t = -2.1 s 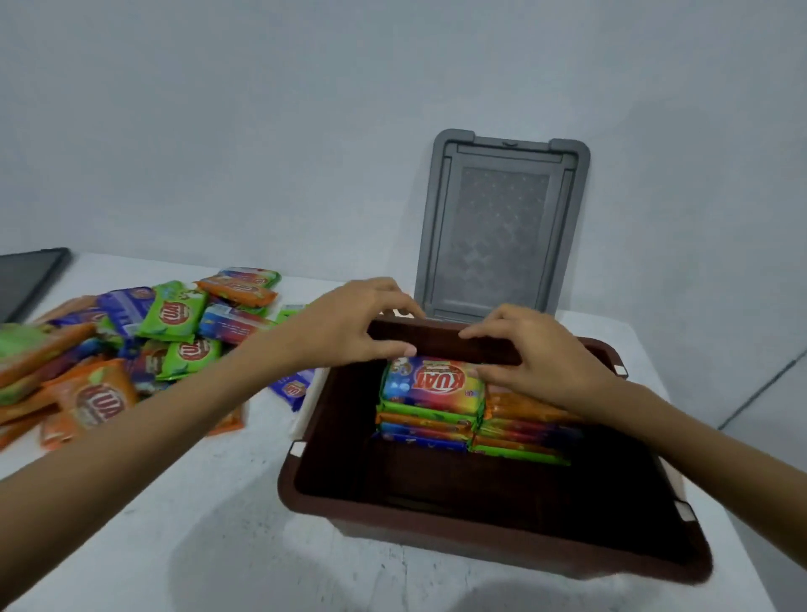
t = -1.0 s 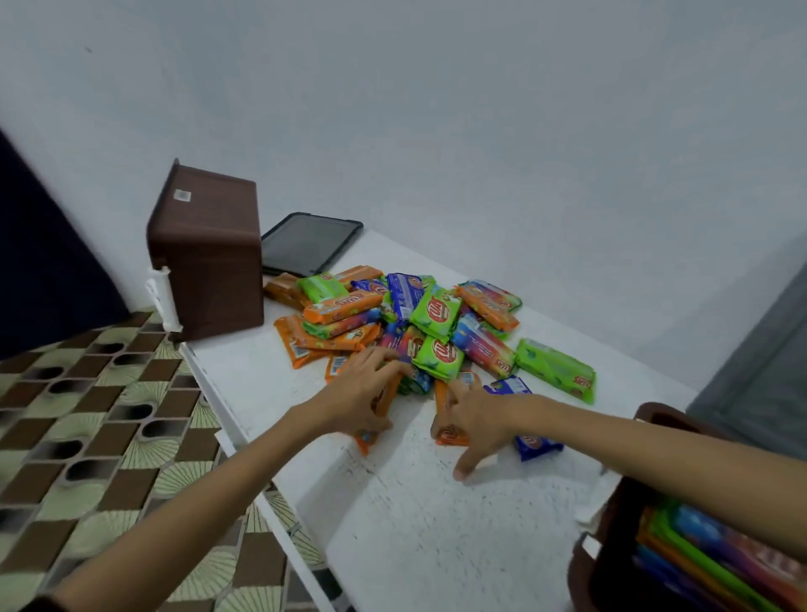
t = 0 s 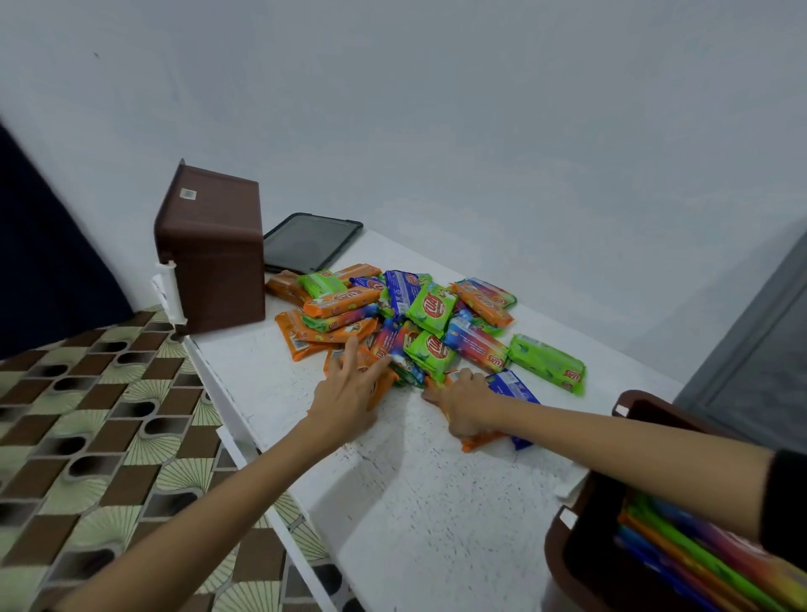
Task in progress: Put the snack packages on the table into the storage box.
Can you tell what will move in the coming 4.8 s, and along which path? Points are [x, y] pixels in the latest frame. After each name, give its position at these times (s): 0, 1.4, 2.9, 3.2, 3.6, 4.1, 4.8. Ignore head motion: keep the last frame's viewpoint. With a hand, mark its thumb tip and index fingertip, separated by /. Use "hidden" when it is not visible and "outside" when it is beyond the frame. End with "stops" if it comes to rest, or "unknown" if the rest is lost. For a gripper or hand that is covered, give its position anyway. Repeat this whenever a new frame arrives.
orange snack package: [371, 389] [759, 566] outside outside stops
orange snack package: [468, 424] outside outside outside stops
rainbow snack package: [475, 343] [475, 343] [475, 343] [475, 343] [475, 343] [481, 352] [626, 336]
blue snack package: [514, 401] [514, 401] [514, 401] [514, 401] [514, 401] [523, 414] outside
left hand: [375, 403]/[390, 344] [724, 604]/outside outside [722, 452]/[741, 440] [477, 342]/[502, 313] [478, 364]/[505, 340] [631, 363]/[694, 323]
right hand: [452, 425]/[424, 386] outside outside/[745, 606] [765, 496]/[729, 449] [516, 381]/[511, 347] [504, 422]/[502, 371] [799, 458]/[774, 342]

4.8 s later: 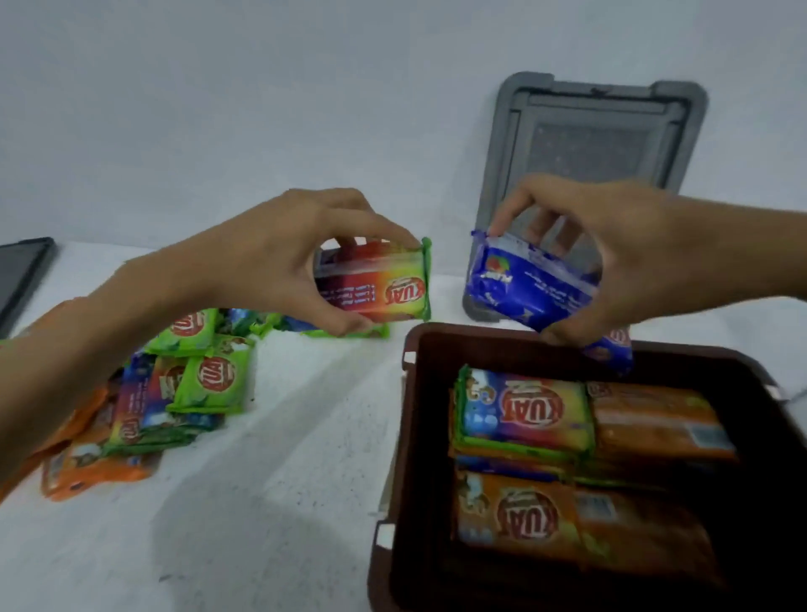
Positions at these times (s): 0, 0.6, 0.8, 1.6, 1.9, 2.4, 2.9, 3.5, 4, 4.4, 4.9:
rainbow snack package: [372, 284] [527, 514] [523, 519] [510, 495] [510, 495] [510, 495] [510, 495] [510, 495] [510, 495] hidden hidden
blue snack package: [545, 297] [651, 540] [641, 538] [658, 540] [658, 540] [658, 540] [658, 540] [658, 540] [658, 540] hidden hidden
green snack package: [182, 319] [182, 319] [182, 319] [182, 319] [182, 319] [182, 319] [208, 316] [322, 257] [561, 502] [551, 513] [532, 507]
green snack package: [353, 331] [353, 331] [353, 331] [353, 331] [353, 331] [353, 331] [345, 327] [503, 244] [718, 538] [663, 543] [639, 528]
left hand: [378, 322]/[424, 242] [561, 567]/[605, 479] [546, 548]/[587, 479] [590, 492]/[584, 443] [370, 316]/[372, 298] [210, 321]/[168, 282] [234, 321]/[206, 293] [353, 287]/[363, 211] [564, 568]/[640, 488] [564, 546]/[625, 486] [560, 548]/[600, 484]
right hand: [538, 359]/[485, 244] [659, 581]/[579, 463] [643, 560]/[573, 470] [627, 486]/[568, 427] [466, 323]/[434, 292] [327, 332]/[300, 291] [345, 337]/[303, 308] [492, 270]/[438, 182] [749, 592]/[638, 487] [659, 564]/[594, 475] [629, 548]/[577, 462]

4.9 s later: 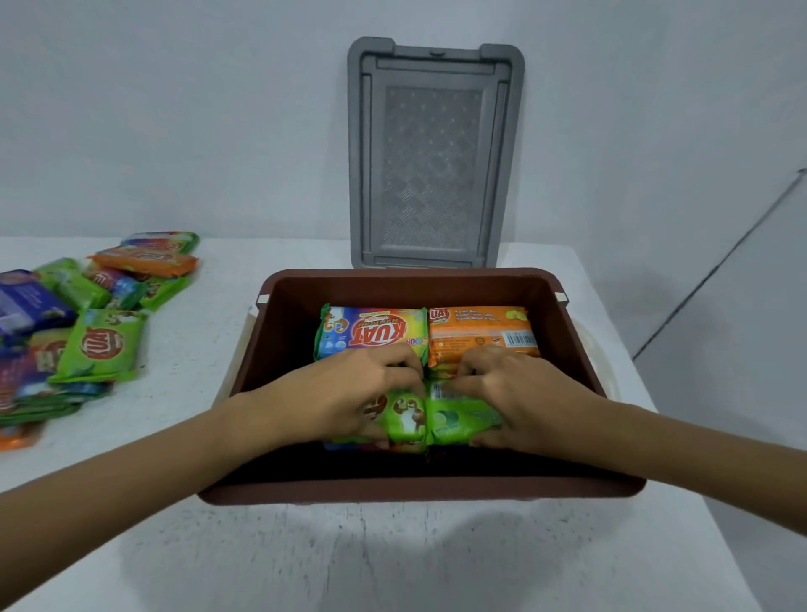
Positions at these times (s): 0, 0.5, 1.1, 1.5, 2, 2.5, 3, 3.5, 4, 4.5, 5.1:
green snack package: [388, 416] [396, 420] [368, 403] [368, 403] [368, 403] [368, 403] [368, 403] [368, 403] [368, 403] hidden hidden
orange snack package: outside outside outside outside outside outside outside [133, 235] [390, 374] [388, 409] [388, 411]
green snack package: [100, 347] [100, 347] [100, 347] [100, 347] [100, 347] [111, 374] [139, 358] [298, 247] [505, 366] [484, 409] [469, 413]
left hand: [399, 439]/[436, 387] [412, 437]/[435, 374] [385, 360]/[395, 345] [21, 296]/[20, 269] outside outside outside [144, 272]/[153, 194] [388, 424]/[430, 350] [397, 438]/[436, 356] [414, 428]/[437, 355]
right hand: [452, 430]/[419, 373] [438, 436]/[422, 369] [409, 379]/[399, 356] [154, 291]/[145, 275] [42, 375]/[48, 328] [105, 409]/[52, 345] [112, 389]/[69, 343] [268, 275]/[201, 209] [516, 424]/[424, 330] [488, 431]/[419, 370] [459, 439]/[412, 372]

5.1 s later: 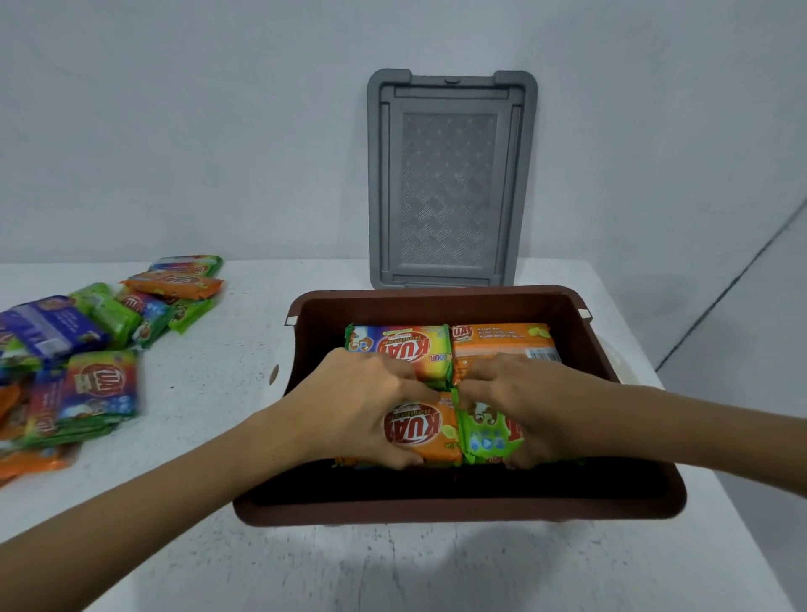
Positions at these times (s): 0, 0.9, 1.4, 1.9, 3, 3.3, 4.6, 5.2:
orange snack package: [414, 430] [395, 419] stops
green snack package: [494, 432] [515, 433] stops
rainbow snack package: outside outside outside outside [14, 292] [183, 262] [413, 417] [404, 412]
rainbow snack package: [100, 385] [100, 385] [100, 385] [98, 380] [197, 268] [378, 269] [517, 412] [532, 405]
left hand: [443, 448]/[462, 374] [340, 341]/[346, 318] outside outside [64, 303]/[59, 251] [243, 297]/[271, 219] [433, 446]/[468, 396] [430, 249]/[439, 186]
right hand: [486, 459]/[436, 391] [346, 314]/[334, 301] [79, 355]/[77, 341] [41, 401]/[62, 347] [171, 296]/[131, 240] [355, 315]/[303, 236] [487, 442]/[445, 377] [480, 257]/[471, 197]

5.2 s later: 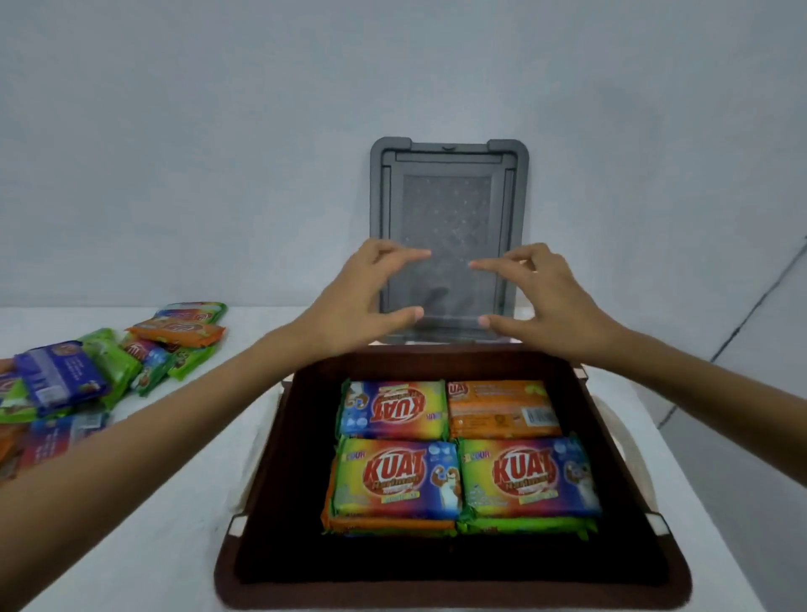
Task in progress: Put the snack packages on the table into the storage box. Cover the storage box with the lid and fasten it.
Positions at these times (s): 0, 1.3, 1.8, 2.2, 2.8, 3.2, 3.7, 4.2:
gray box lid: [448, 237] [445, 225] [457, 467] [431, 473] [444, 432] [452, 407] [449, 429] [445, 431]
left hand: [425, 309]/[434, 250] [384, 236]/[359, 144] [354, 437]/[360, 376] [495, 370]/[516, 335] [411, 363]/[399, 318] [404, 393]/[364, 336] [397, 417]/[360, 353] [341, 371]/[332, 332]
right hand: [475, 317]/[466, 260] [521, 264]/[494, 153] [508, 483]/[495, 392] [541, 515]/[544, 475] [565, 391]/[578, 338] [541, 342]/[535, 307] [555, 363]/[546, 328] [559, 380]/[558, 336]

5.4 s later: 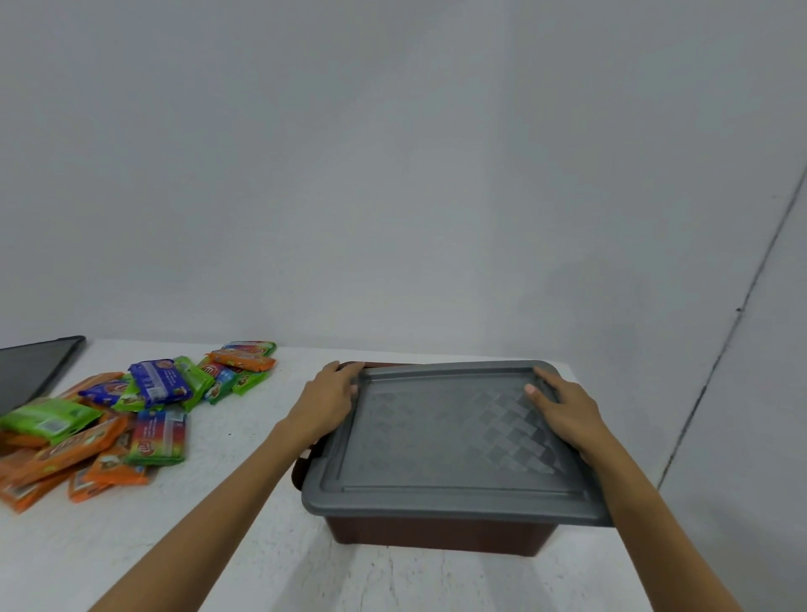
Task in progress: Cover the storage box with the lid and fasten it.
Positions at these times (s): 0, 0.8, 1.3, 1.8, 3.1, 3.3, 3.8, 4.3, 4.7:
gray box lid: [456, 438] [439, 428] [441, 429] [441, 425] [441, 427] [439, 423] [436, 355] [436, 323] [435, 321]
left hand: [353, 383]/[361, 357] [356, 377]/[356, 354] [356, 378]/[348, 356] [401, 395]/[363, 358] [444, 438]/[447, 423] [442, 439]/[437, 445] [435, 362]/[435, 361] [433, 327]/[433, 330] [434, 324]/[433, 326]
right hand: [524, 384]/[532, 364] [520, 383]/[521, 358] [515, 380]/[543, 363] [461, 401]/[493, 360] [464, 456]/[460, 448] [462, 448]/[458, 445] [453, 369]/[451, 370] [451, 332]/[450, 331] [450, 328]/[450, 328]

